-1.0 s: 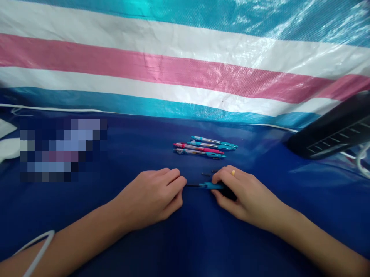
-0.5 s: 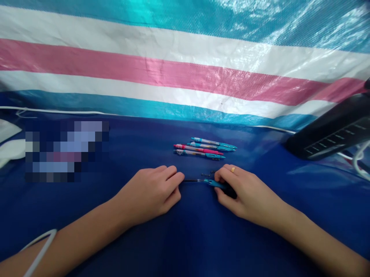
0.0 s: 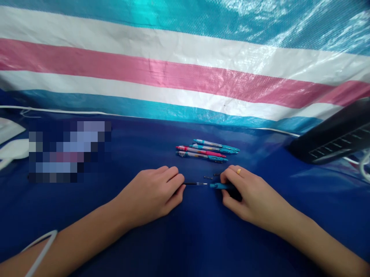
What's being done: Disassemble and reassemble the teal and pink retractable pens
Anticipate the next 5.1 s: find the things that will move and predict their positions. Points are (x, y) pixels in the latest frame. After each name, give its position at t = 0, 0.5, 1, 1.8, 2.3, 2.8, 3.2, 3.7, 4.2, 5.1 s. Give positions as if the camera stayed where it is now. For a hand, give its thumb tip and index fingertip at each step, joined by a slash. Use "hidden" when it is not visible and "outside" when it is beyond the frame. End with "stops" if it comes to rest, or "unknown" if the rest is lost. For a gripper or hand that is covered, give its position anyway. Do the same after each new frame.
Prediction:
teal retractable pen with clear barrel: (188, 184) (186, 180) (192, 179) (195, 189) (198, 193) (198, 190) stops
teal pen grip section: (220, 186) (216, 186) (218, 194) stops
small metal pen spring: hidden hidden (217, 175) (214, 190) (208, 193) hidden hidden hidden hidden hidden
left hand: (183, 185)/(178, 188) (179, 181)/(181, 181) (180, 183)/(188, 179) (181, 191)/(190, 187) (184, 195)/(193, 191) (184, 193)/(192, 190) (186, 194)/(194, 189) (186, 193)/(192, 191) (187, 195)/(191, 192) (184, 193)/(191, 190)
right hand: (226, 190)/(223, 189) (225, 184)/(222, 182) (224, 178)/(218, 178) (221, 192)/(219, 198) (216, 196)/(212, 200) (215, 199)/(209, 195) (216, 201)/(213, 183) (216, 197)/(213, 180) (219, 188)/(214, 179) (220, 198)/(215, 187)

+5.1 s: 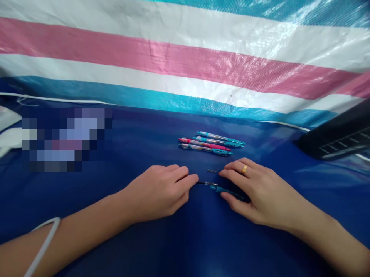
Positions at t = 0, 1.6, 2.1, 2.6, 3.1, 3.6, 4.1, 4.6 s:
teal pen grip section: (227, 192) (227, 192) (227, 192) (227, 192) (227, 192) (226, 182) (225, 183) (227, 186)

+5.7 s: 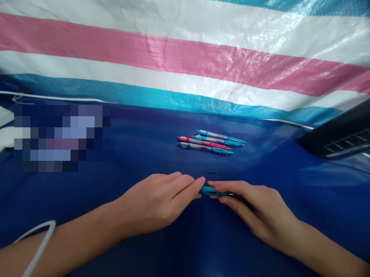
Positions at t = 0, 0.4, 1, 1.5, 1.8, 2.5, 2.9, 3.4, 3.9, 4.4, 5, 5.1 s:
left hand: (191, 194)/(207, 183) (193, 194)/(206, 185) (191, 189)/(200, 181) (192, 190)/(199, 183) (192, 190)/(200, 183) (195, 192)/(195, 182) (196, 191)/(191, 185) (196, 191)/(190, 186) (196, 192)/(190, 186) (193, 192)/(199, 186) (194, 192)/(201, 186) (195, 193)/(201, 187)
right hand: (227, 199)/(212, 191) (221, 196)/(210, 191) (222, 195)/(214, 187) (221, 194)/(216, 190) (222, 194)/(218, 193) (222, 195)/(217, 193) (222, 194)/(216, 193) (221, 196)/(216, 192) (222, 195)/(217, 193) (224, 193)/(219, 198) (221, 195)/(217, 190) (222, 195)/(217, 191)

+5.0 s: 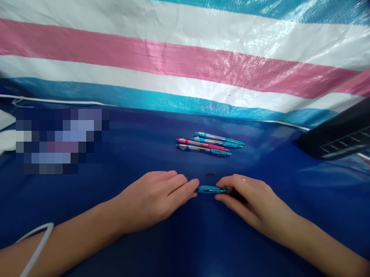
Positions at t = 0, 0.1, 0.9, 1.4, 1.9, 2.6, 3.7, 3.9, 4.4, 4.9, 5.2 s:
teal retractable pen with clear barrel: (198, 189) (198, 190) (198, 182) (195, 184) (196, 181) (192, 171) (173, 141) (166, 138) (170, 142) (167, 140) (167, 140)
teal pen grip section: (212, 190) (211, 191) (222, 189) (218, 199) (221, 192) (214, 175) (190, 136) (182, 131) stops
left hand: (192, 194)/(199, 188) (193, 195)/(199, 188) (186, 178)/(193, 169) (179, 177)/(191, 172) (181, 177)/(191, 171) (178, 169)/(187, 167) (163, 149)/(168, 139) (156, 146)/(162, 134) (163, 150)/(165, 143) (181, 182)/(196, 179) (183, 184)/(195, 183)
right hand: (219, 197)/(215, 192) (219, 197)/(215, 193) (230, 199)/(229, 203) (224, 206)/(218, 206) (221, 203)/(219, 208) (219, 201)/(213, 205) (230, 164)/(223, 152) (230, 163)/(224, 156) (227, 160)/(226, 157) (228, 160)/(229, 161) (230, 159)/(231, 159)

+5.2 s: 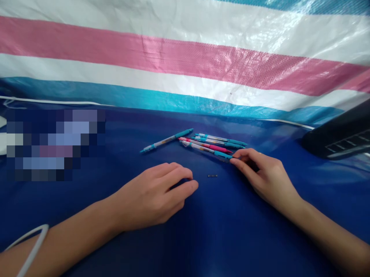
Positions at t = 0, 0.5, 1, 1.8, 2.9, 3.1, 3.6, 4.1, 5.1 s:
teal retractable pen with clear barrel: (207, 150) (206, 201) (193, 200) (213, 211) (204, 200) (204, 202) (203, 203) (203, 199) (202, 200)
small metal pen spring: (212, 176) (212, 176) (212, 176) (219, 161) stops
left hand: (184, 189)/(197, 187) (197, 202)/(205, 187) (192, 201)/(187, 200) (202, 208)/(209, 196) (203, 206)/(184, 208) (202, 208)/(185, 208) (201, 210)/(180, 213) (200, 203)/(185, 200) (199, 204)/(184, 202)
right hand: (233, 160)/(234, 160) (230, 197)/(227, 199) (223, 190)/(211, 177) (226, 208)/(215, 202) (224, 204)/(218, 204) (225, 201)/(220, 207) (225, 206)/(222, 211) (224, 202)/(215, 201) (223, 203)/(218, 202)

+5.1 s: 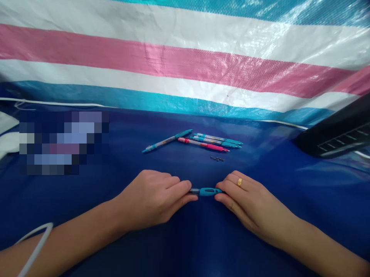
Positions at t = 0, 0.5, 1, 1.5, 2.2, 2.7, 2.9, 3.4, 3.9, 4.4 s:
left hand: (194, 197)/(182, 197) (194, 202)/(176, 211) (195, 198)/(179, 206) (194, 195)/(177, 200) stops
right hand: (217, 196)/(214, 196) (216, 202)/(218, 212) (217, 197)/(215, 197) (222, 189)/(220, 191) (220, 192)/(213, 191) stops

